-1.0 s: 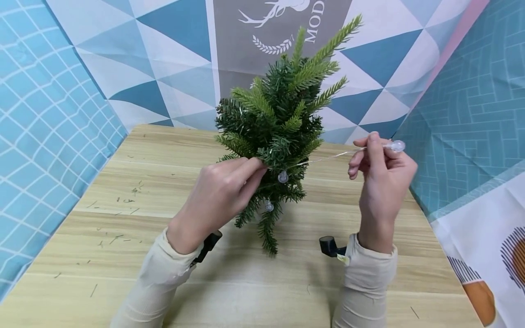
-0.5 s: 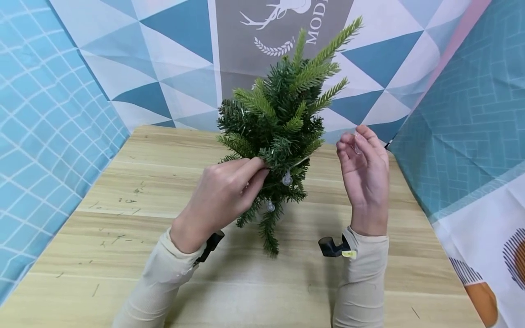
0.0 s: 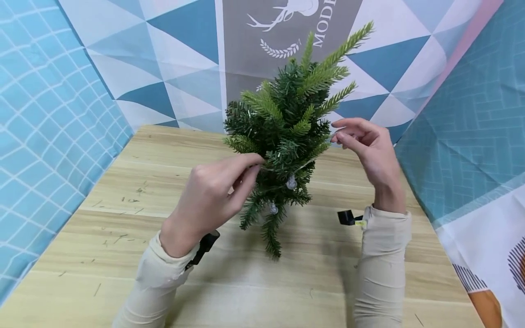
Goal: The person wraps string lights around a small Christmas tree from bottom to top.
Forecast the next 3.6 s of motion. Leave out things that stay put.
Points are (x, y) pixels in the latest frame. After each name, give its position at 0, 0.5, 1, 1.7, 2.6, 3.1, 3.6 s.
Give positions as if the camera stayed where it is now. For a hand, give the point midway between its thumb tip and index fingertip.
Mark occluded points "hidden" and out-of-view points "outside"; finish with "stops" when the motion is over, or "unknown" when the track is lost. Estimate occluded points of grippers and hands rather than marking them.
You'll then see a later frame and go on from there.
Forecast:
string lights with clear bulbs: (291, 178) (291, 178) (289, 179) (297, 175) (307, 160) (318, 153) (316, 148)
left hand: (254, 165) (224, 152) (224, 151) (226, 86) (265, 62) (303, 81) (298, 87)
right hand: (334, 129) (324, 142) (323, 150) (325, 103) (347, 79) (363, 56) (317, 77)

